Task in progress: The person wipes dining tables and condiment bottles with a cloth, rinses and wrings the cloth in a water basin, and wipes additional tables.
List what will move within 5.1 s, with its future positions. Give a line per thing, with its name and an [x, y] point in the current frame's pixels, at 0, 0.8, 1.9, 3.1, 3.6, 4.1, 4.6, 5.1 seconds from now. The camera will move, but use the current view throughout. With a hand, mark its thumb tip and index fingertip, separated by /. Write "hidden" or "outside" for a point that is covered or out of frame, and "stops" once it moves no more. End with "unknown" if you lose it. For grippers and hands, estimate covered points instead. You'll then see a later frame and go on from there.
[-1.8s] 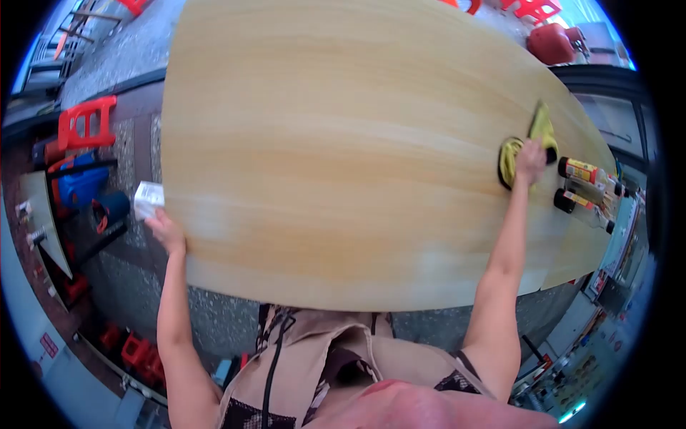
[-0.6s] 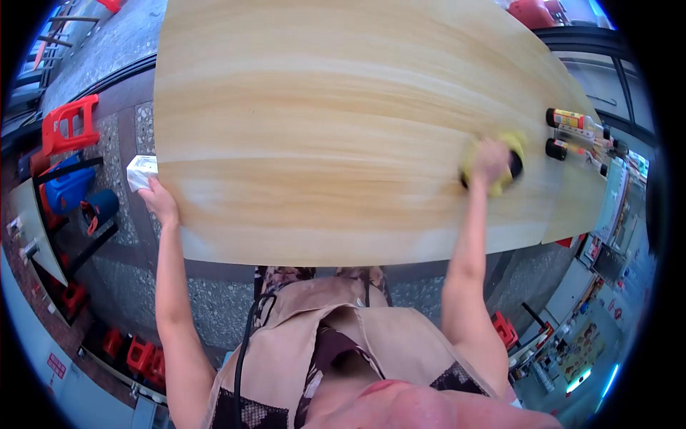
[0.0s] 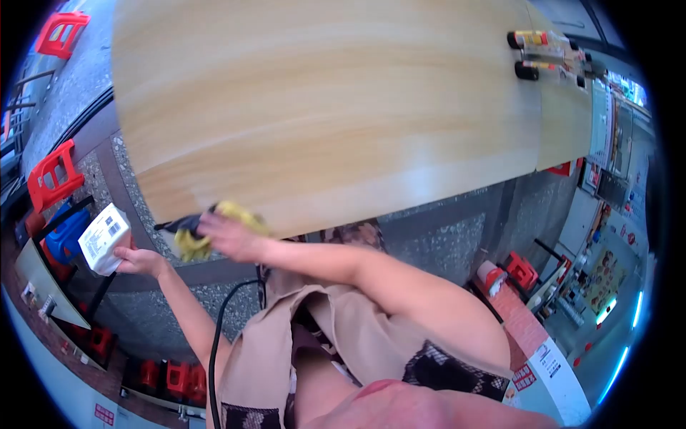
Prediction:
yellow and gray cloth: [209, 230] [399, 141] outside [425, 130] [547, 141] [610, 174] [623, 256] [621, 280]
white tissue pack: [105, 238] [125, 265] [222, 94] [297, 114] stops
black-capped sauce bottle: [547, 72] [547, 72] [547, 72] [547, 72] [528, 53] [616, 152] [600, 255] [600, 267]
left hand: [114, 248]/[104, 253] [134, 274]/[123, 284] [281, 107]/[289, 100] [461, 187]/[470, 173] [524, 79]/[518, 58] [595, 180]/[606, 166] [586, 255]/[608, 251] [580, 285]/[597, 259]
right hand: [225, 244]/[216, 237] [383, 167]/[393, 141] outside [425, 159]/[424, 146] [554, 144]/[551, 133] [601, 190]/[609, 167] [640, 250]/[642, 236] [635, 277]/[642, 264]

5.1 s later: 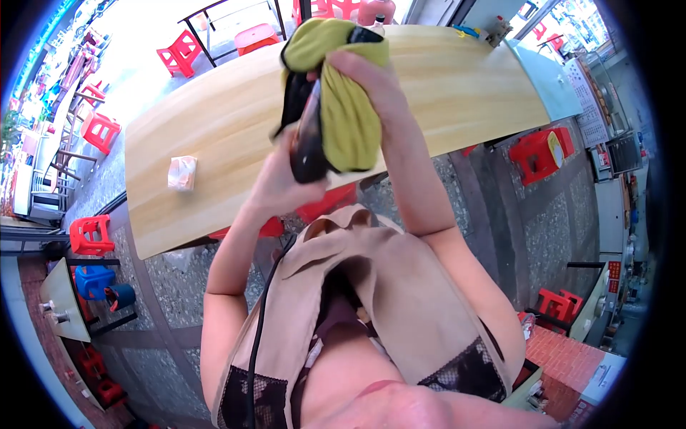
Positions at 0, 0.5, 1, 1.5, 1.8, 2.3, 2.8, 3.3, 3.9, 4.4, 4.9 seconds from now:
yellow and gray cloth: [338, 97] [339, 86] [325, 66] [350, 94] [373, 119] [402, 117] [435, 103] [451, 103] [423, 82] [354, 88] [344, 107]
black-capped sauce bottle: [311, 134] [324, 167] [325, 27] [323, 54] [351, 78] [393, 77] [447, 67] [466, 74] [420, 52] [315, 58] [250, 102]
left hand: [322, 180]/[311, 133] [301, 181]/[348, 162] [332, 115]/[293, 90] outside outside/[304, 11] outside/[331, 7] outside/[408, 7] outside/[448, 7] [435, 3]/[425, 5] [275, 26]/[268, 32] [231, 88]/[228, 97]
right hand: [338, 58]/[327, 40] [370, 47]/[334, 44] [302, 60]/[333, 43] [325, 111]/[351, 65] [349, 141]/[374, 89] [396, 112]/[387, 97] [417, 121]/[430, 85] [438, 123]/[446, 77] [406, 90]/[420, 43] [358, 78]/[346, 73] [352, 92]/[334, 94]

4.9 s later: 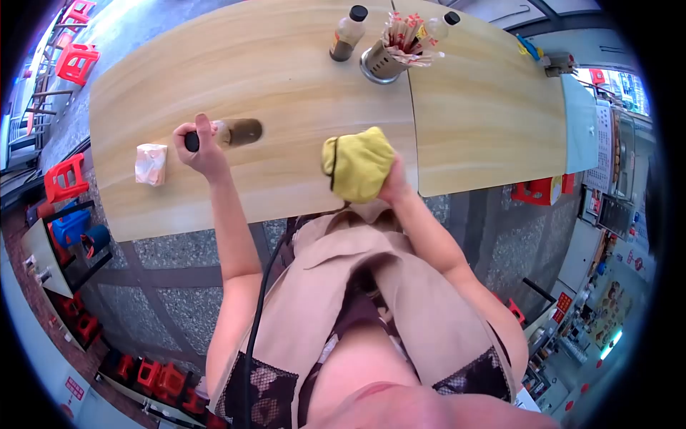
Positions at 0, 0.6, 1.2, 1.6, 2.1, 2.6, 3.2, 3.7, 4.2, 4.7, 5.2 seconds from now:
yellow and gray cloth: [359, 164] [481, 141] [509, 134] [494, 157] [514, 131] [511, 165] [495, 167] [490, 199] [461, 202] [416, 213] [363, 192]
black-capped sauce bottle: [347, 34] [347, 34] [416, 65] [433, 246] [493, 115] [451, 229] [515, 100] [492, 178] [416, 154] [343, 188] [269, 204]
left hand: [197, 117]/[195, 130] [292, 88]/[249, 76] [409, 101]/[383, 72] [462, 215]/[459, 168] [480, 153]/[479, 116] [484, 206]/[485, 157] [506, 157]/[529, 85] [562, 160]/[571, 137] [432, 68]/[421, 78] [262, 151]/[254, 171] [198, 238]/[192, 249]
right hand: [377, 141]/[351, 137] [500, 167]/[501, 143] [527, 148]/[511, 107] [513, 148]/[512, 109] [530, 112]/[523, 89] [541, 142]/[526, 114] [490, 167]/[505, 124] [467, 225]/[488, 163] [454, 229]/[444, 167] [416, 223]/[388, 189] [371, 153]/[342, 165]

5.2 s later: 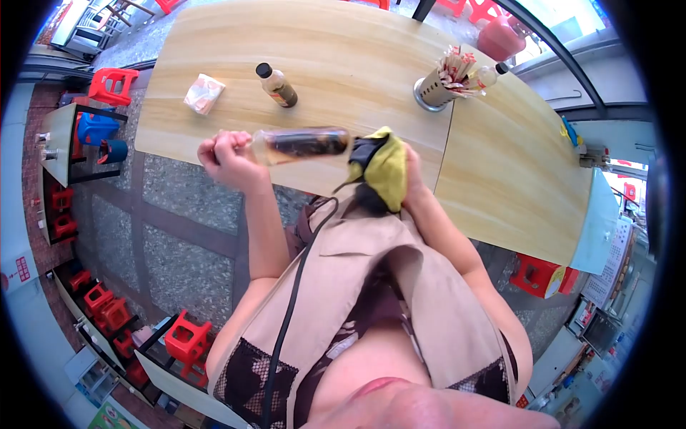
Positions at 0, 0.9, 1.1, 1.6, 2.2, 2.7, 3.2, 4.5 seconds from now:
yellow and gray cloth: [378, 169] [530, 169] [583, 216] [566, 187] [566, 172] [533, 174] stops
black-capped sauce bottle: [295, 145] [275, 112] stops
black-capped sauce bottle: [486, 77] [486, 77] [486, 77] [550, 143] [539, 212] [480, 226] [530, 145] [522, 130]
left hand: [226, 132]/[216, 139] [437, 150]/[439, 131] [488, 118]/[464, 88] [531, 151]/[532, 123] [530, 219]/[533, 202] [512, 207]/[510, 186] [501, 184]/[507, 142] [565, 94]/[558, 80]
right hand: [397, 138]/[369, 138] [532, 187]/[537, 170] [595, 229]/[600, 199] [579, 170]/[575, 154] [578, 170]/[571, 143] [556, 162]/[556, 138] [540, 148]/[548, 137] [514, 186]/[526, 162]

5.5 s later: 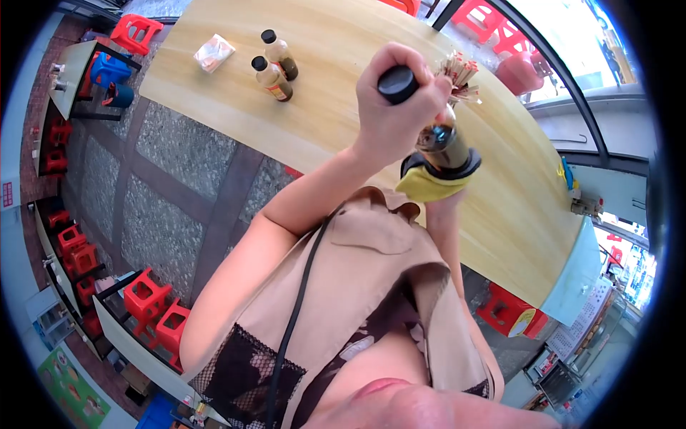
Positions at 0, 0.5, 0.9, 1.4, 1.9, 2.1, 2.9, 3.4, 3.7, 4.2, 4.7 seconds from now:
yellow and gray cloth: [437, 180] [402, 160] [351, 125] [393, 164] [424, 72] [431, 55] [379, 179] [439, 77] [511, 152] [468, 202] [499, 249]
black-capped sauce bottle: [434, 137] [282, 124] [261, 102] stops
metal holder with chopsticks: [459, 77] [459, 77] [459, 77] [450, 81] [381, 50] [361, 59] [356, 73] [353, 99] [403, 113] [440, 122] [440, 118]
left hand: [439, 79]/[417, 73] [275, 98]/[264, 102] [257, 80]/[240, 82] [443, 102]/[452, 96] [375, 74]/[382, 60] [354, 85]/[355, 67] [349, 94]/[347, 77] [348, 126]/[344, 110] [396, 133]/[404, 116] [435, 136]/[445, 127] [450, 153]/[461, 142]
right hand: [464, 151]/[446, 130] [398, 154]/[401, 149] [349, 161]/[360, 129] [362, 167]/[366, 149] [403, 59]/[401, 50] [431, 43]/[432, 40] [370, 188]/[373, 177] [452, 59]/[452, 58] [521, 149]/[525, 147] [443, 205]/[456, 199] [499, 256]/[502, 248]

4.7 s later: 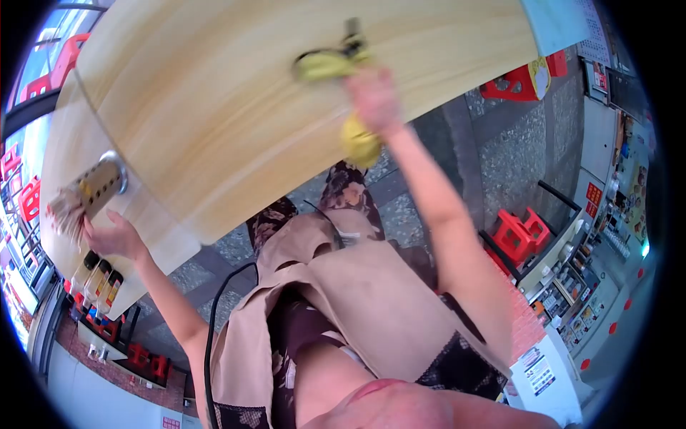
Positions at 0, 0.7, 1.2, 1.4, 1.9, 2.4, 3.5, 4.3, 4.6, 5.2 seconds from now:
yellow and gray cloth: [345, 86] [255, 50] outside [520, 24] [521, 18] outside outside outside outside outside
curved yellow plastic claw toy: outside outside outside outside outside outside [260, 3] outside stops
left hand: [111, 207]/[89, 212] [179, 170]/[166, 195] [181, 163]/[164, 184] outside outside outside outside unknown
right hand: [359, 93]/[347, 80] [220, 76]/[211, 65] outside [515, 10]/[515, 2] [523, 17]/[521, 9] outside outside outside outside outside

